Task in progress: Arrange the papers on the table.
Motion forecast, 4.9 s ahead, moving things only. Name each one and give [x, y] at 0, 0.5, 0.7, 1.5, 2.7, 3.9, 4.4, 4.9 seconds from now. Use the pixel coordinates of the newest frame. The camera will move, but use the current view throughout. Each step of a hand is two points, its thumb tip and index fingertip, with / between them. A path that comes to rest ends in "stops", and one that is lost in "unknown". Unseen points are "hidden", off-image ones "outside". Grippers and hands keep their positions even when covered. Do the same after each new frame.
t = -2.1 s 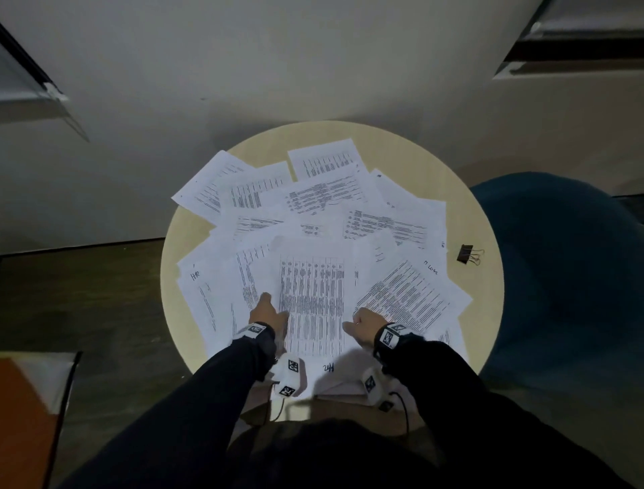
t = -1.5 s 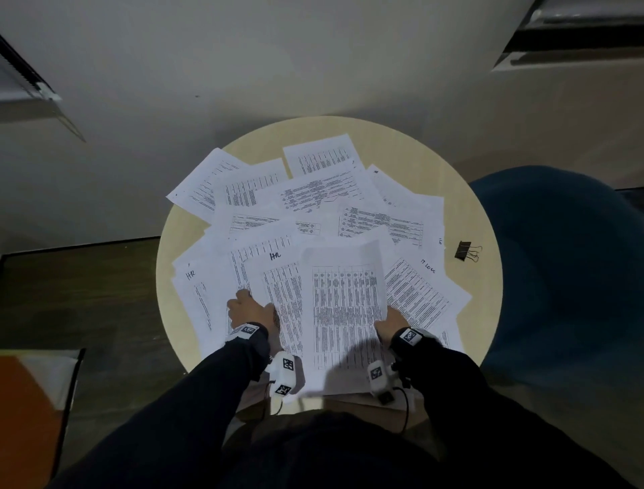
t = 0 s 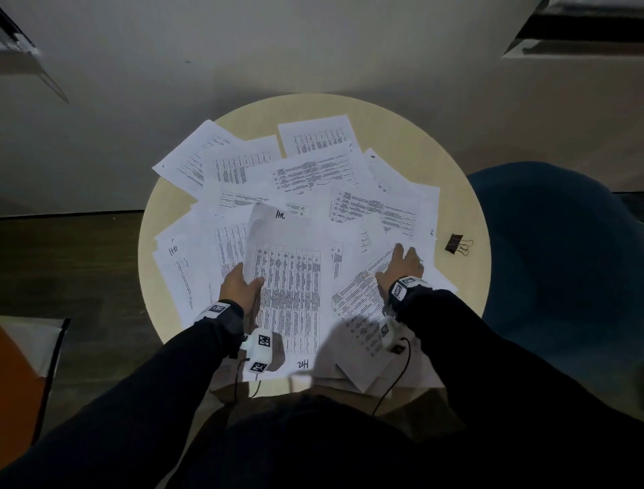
stack of printed papers: [288, 297] [317, 292] [318, 276] [333, 298] [313, 304] [316, 310] [318, 308] [324, 334]
printed paper sheet: [370, 302] [378, 314] [377, 309] hidden hidden hidden hidden hidden
few printed sheets: [229, 247] [229, 247] [229, 247] [229, 247] [229, 247] [234, 260] [267, 177] [302, 241]
left hand: [260, 278]/[254, 276] [294, 267]/[291, 269] [287, 247]/[287, 237] [308, 282]/[299, 289] [281, 283]/[272, 269] [218, 283]/[214, 284] [236, 221]/[237, 210] [270, 259]/[267, 252]
right hand: [379, 273]/[400, 246] [394, 264]/[406, 256] [390, 257]/[395, 254] [368, 261]/[376, 252] [379, 240]/[368, 268] [348, 308]/[355, 303] [348, 307]/[354, 302] [359, 293]/[356, 293]

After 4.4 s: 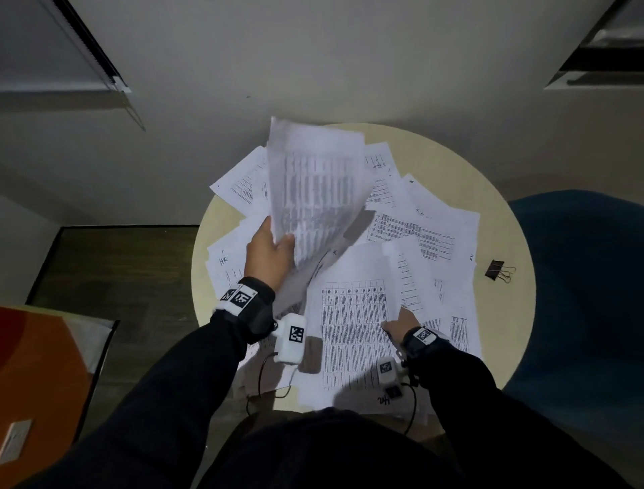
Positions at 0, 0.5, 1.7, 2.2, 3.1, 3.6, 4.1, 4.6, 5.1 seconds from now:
stack of printed papers: [354, 325] [359, 350] [362, 310] [362, 311] [359, 313] [347, 364] [337, 311] [336, 306] [348, 244]
few printed sheets: [315, 197] [343, 258] hidden hidden hidden hidden hidden hidden hidden
bunch of printed sheets marked HR: [229, 274] [229, 274] [263, 298] [266, 293] [286, 177] [322, 245] hidden hidden hidden
left hand: [287, 235]/[288, 225] [314, 271]/[311, 265] [245, 302]/[209, 304] [246, 298]/[235, 294] [228, 181]/[223, 159] [280, 231]/[275, 220] [302, 296]/[297, 292] [315, 296]/[287, 281] [294, 245]/[296, 227]
right hand: [384, 326]/[389, 321] [396, 312]/[393, 312] [390, 323]/[402, 319] [390, 326]/[400, 321] [390, 326]/[402, 319] [388, 322]/[391, 323] [391, 306]/[401, 307] [369, 318]/[368, 301] [388, 264]/[415, 276]

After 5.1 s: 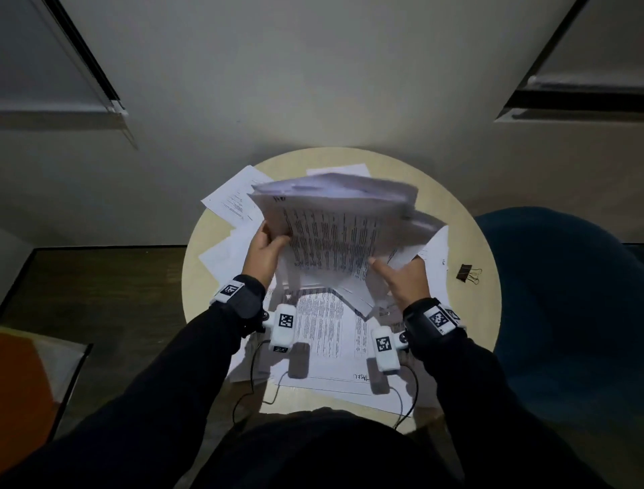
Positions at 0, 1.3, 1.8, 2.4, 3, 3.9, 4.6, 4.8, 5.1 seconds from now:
stack of printed papers: [335, 240] [337, 253] [341, 250] [344, 260] [343, 258] [366, 332] [367, 332] [373, 360] [366, 354]
few printed sheets: [327, 338] [327, 338] [327, 338] [327, 338] [327, 338] [304, 308] [342, 238] [375, 244] [363, 295]
left hand: [287, 242]/[288, 227] [294, 193]/[294, 202] [316, 244]/[306, 225] [315, 244]/[312, 229] [309, 258]/[303, 246] [298, 313]/[276, 300] [326, 250]/[318, 251] [352, 241]/[337, 245] [339, 282]/[327, 278]
right hand: [370, 256]/[394, 267] [367, 250]/[370, 245] [367, 256]/[370, 247] [372, 244]/[379, 239] [368, 272]/[366, 261] [407, 329]/[401, 324] [403, 336]/[401, 331] [403, 335]/[401, 331] [403, 329]/[398, 330]

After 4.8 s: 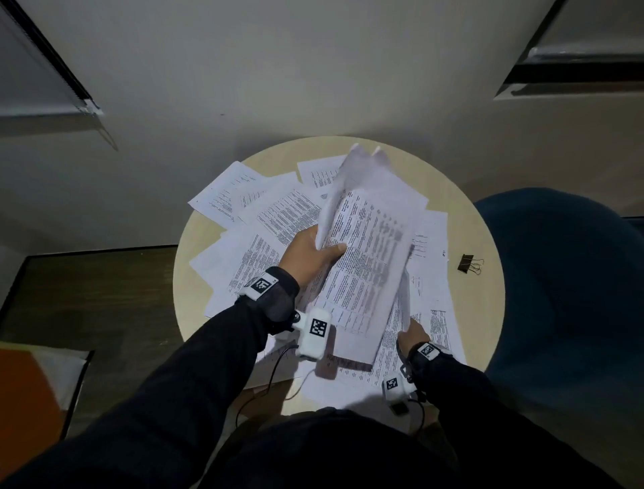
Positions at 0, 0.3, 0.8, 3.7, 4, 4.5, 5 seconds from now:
stack of printed papers: [374, 361] [366, 357] [357, 332] [358, 342] [357, 341] [356, 340] [365, 345]
few printed sheets: [367, 257] [360, 305] hidden hidden hidden hidden hidden
printed paper sheet: [290, 215] [290, 215] [290, 215] [290, 215] [338, 191] [362, 209] [400, 319]
left hand: [345, 245]/[329, 249] [335, 286]/[322, 281] [330, 309]/[311, 297] [306, 261]/[291, 250] [322, 269]/[320, 259] [320, 266]/[328, 267] [341, 361]/[353, 357]
right hand: [404, 334]/[402, 329] [404, 328]/[399, 331] [392, 315]/[408, 317] [391, 333]/[398, 327] [393, 334]/[398, 325] [394, 335]/[399, 331] [415, 305]/[402, 325]

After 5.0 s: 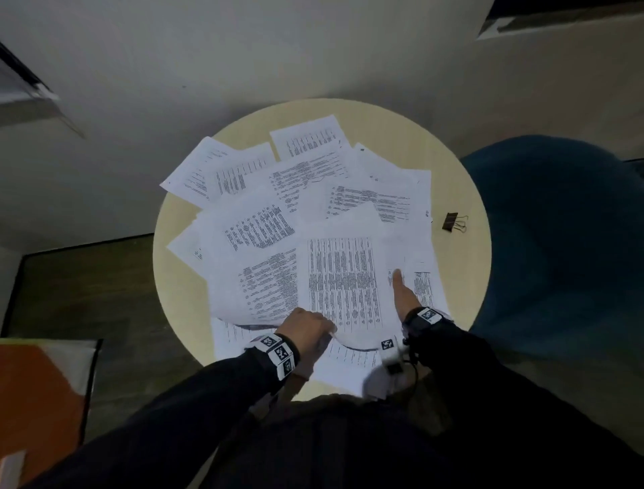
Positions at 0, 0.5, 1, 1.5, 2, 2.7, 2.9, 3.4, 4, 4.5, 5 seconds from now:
stack of printed papers: [347, 313] [349, 303] [350, 299] [347, 297] [347, 289] [326, 233] [324, 219] [311, 226] [310, 231] [324, 236] [324, 240]
left hand: [322, 330]/[336, 325] [292, 284]/[291, 261] [284, 279]/[280, 278] [296, 284]/[282, 284] [315, 281]/[296, 282] [283, 231]/[274, 221] [284, 218]/[278, 196] [284, 216]/[270, 196] [262, 166]/[260, 183] [289, 229]/[271, 201] [283, 221]/[287, 216]
right hand: [394, 269]/[385, 290] [388, 303]/[390, 296] [384, 301]/[389, 303] [377, 303]/[387, 305] [374, 299]/[382, 287] [352, 233]/[378, 251] [347, 221]/[355, 211] [333, 213]/[354, 211] [329, 238]/[346, 222] [346, 239]/[351, 230] [348, 235]/[351, 223]

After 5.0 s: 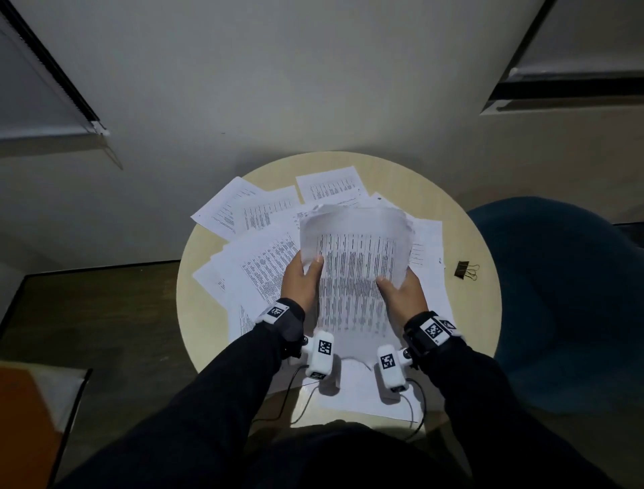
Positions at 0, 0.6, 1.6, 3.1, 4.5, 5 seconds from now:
stack of printed papers: [355, 277] [368, 346] [384, 343] [358, 333] [353, 355] [349, 377]
loose bunch of printed sheets: [264, 270] [281, 279] [320, 286] [270, 296] [348, 198] [338, 289]
left hand: [319, 257]/[322, 253] [268, 308]/[241, 314] [295, 287]/[295, 272] [239, 307]/[225, 309] [311, 209]/[304, 195] [304, 288]/[296, 284]
right hand: [378, 275]/[380, 263] [398, 333]/[398, 321] [418, 335]/[416, 331] [391, 323]/[390, 320] [388, 326]/[387, 319] [384, 325]/[386, 330]

